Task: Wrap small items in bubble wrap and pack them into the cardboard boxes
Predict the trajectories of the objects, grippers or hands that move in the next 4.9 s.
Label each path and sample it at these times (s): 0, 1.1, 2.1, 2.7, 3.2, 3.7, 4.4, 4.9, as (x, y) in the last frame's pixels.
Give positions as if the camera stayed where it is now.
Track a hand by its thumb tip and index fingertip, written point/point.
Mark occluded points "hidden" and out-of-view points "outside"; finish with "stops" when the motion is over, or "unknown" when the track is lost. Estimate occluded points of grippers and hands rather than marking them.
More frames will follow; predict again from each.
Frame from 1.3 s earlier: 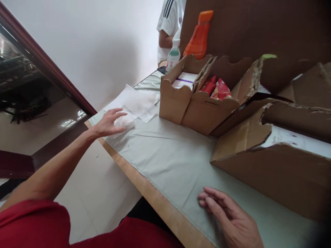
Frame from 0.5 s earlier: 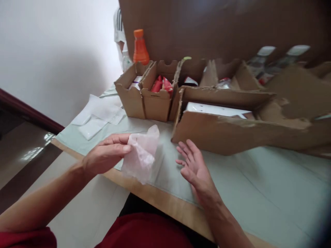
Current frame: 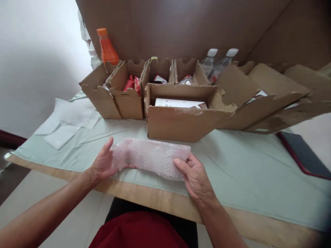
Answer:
bubble wrap strip: (151, 158) (177, 164) (179, 166) (209, 172) (215, 174) (215, 173) (211, 169) (213, 170)
left hand: (114, 134)/(135, 141) (142, 158)/(150, 152) (151, 158)/(152, 149) (191, 185)/(179, 160) (200, 190)/(195, 188) (196, 193)/(202, 176) (192, 181)/(194, 166) (199, 184)/(198, 169)
right hand: (174, 157)/(172, 150) (204, 162)/(204, 149) (206, 160)/(204, 155) (231, 143)/(231, 130) (206, 218)/(211, 196) (213, 195)/(207, 186) (208, 196)/(204, 187) (215, 198)/(205, 192)

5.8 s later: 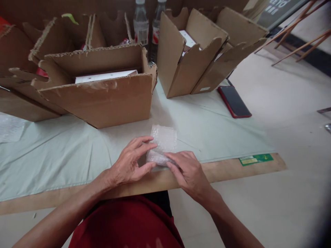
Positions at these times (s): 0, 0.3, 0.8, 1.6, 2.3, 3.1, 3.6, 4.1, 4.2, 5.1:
bubble wrap strip: (162, 146) (165, 149) (168, 149) (170, 146) (159, 157) (142, 155) (136, 29) (143, 62) (143, 67) (138, 73)
left hand: (155, 161)/(159, 146) (160, 158)/(163, 148) (160, 153)/(162, 140) (159, 148)/(149, 132) (154, 164)/(154, 133) (130, 163)/(145, 150) (113, 147)/(122, 138) (117, 149)/(125, 142) (119, 150)/(127, 142) (122, 150)/(130, 144)
right hand: (169, 159)/(163, 154) (173, 155)/(167, 151) (172, 151)/(169, 149) (175, 151)/(170, 147) (156, 168)/(154, 148) (146, 159)/(139, 144) (136, 13)/(148, 13) (142, 56)/(150, 57) (142, 64)/(152, 66) (141, 70)/(141, 77)

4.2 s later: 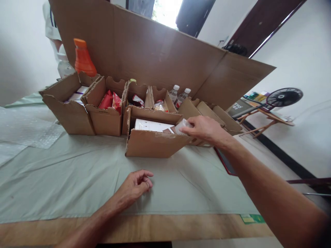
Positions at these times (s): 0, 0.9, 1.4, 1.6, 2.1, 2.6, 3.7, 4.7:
bubble wrap strip: (182, 127) (174, 127) (174, 128) (176, 129) (176, 129) (163, 142) (215, 170) (203, 158)
cardboard box holding a white carton: (155, 134) (155, 134) (155, 134) (155, 134) (158, 137) (132, 156) (202, 169) (199, 144)
left hand: (151, 185)/(153, 178) (152, 185)/(154, 180) (153, 185)/(154, 180) (151, 181)/(152, 177) (141, 150)/(132, 130) unknown
right hand: (183, 127)/(188, 130) (179, 128)/(175, 130) (178, 127)/(177, 128) (188, 123)/(184, 125) (175, 145)/(176, 135) (167, 168)/(176, 142) (204, 200)/(221, 181) (191, 169)/(208, 160)

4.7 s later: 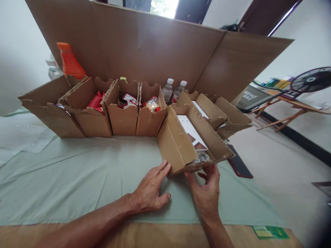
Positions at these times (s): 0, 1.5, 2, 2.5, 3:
cardboard box holding a white carton: (190, 141) (176, 110) stops
cardboard box holding a cracker bag: (151, 110) (150, 109) (166, 171) (185, 181) (152, 137)
left hand: (165, 196)/(169, 165) (162, 188)/(169, 178) (112, 176)/(110, 163) (142, 185)/(141, 164) (128, 160)/(125, 146)
right hand: (186, 170)/(206, 159) (152, 119)/(150, 111) (198, 216)/(183, 205) (197, 223)/(201, 208) (170, 159)/(170, 159)

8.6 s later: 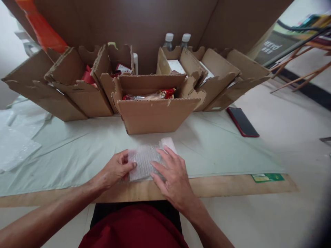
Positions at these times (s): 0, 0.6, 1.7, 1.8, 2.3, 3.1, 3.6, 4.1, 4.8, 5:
bubble wrap strip: (150, 162) (156, 161) (153, 154) (153, 155) (153, 155) (122, 172) (119, 175) (112, 154) stops
left hand: (140, 163)/(139, 158) (141, 166)/(138, 166) (144, 167)/(145, 148) (135, 166)/(137, 149) (109, 157)/(102, 150) (108, 122)/(111, 112) (90, 206)/(104, 187) (107, 176)/(102, 156) (102, 186)/(103, 171) (102, 179)/(103, 166)
right hand: (160, 167)/(157, 162) (162, 161)/(166, 148) (149, 158)/(149, 141) (159, 158)/(162, 142) (195, 148)/(195, 140) (135, 211)/(136, 181) (130, 208)/(129, 183) (133, 183)/(128, 174) (120, 177)/(113, 177) (121, 175)/(116, 169)

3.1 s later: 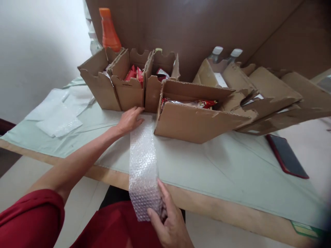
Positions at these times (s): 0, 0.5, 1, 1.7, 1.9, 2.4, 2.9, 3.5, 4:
bubble wrap strip: (143, 167) (142, 170) (139, 148) (139, 149) (138, 149) (137, 150) (137, 149) (144, 147) (148, 163)
left hand: (139, 118)/(142, 110) (111, 189)/(130, 176) (130, 167)/(128, 148) (126, 175)/(131, 161) (126, 168)/(129, 157) (127, 170)/(131, 160) (131, 165)/(133, 152) (128, 152)/(127, 144) (146, 168)/(150, 160)
right hand: (150, 209)/(155, 180) (149, 204)/(150, 180) (157, 181)/(154, 171) (144, 172)/(137, 170) (146, 170)/(142, 164) (144, 169)/(139, 164) (146, 165)/(140, 160) (148, 159)/(147, 152) (153, 173)/(157, 152)

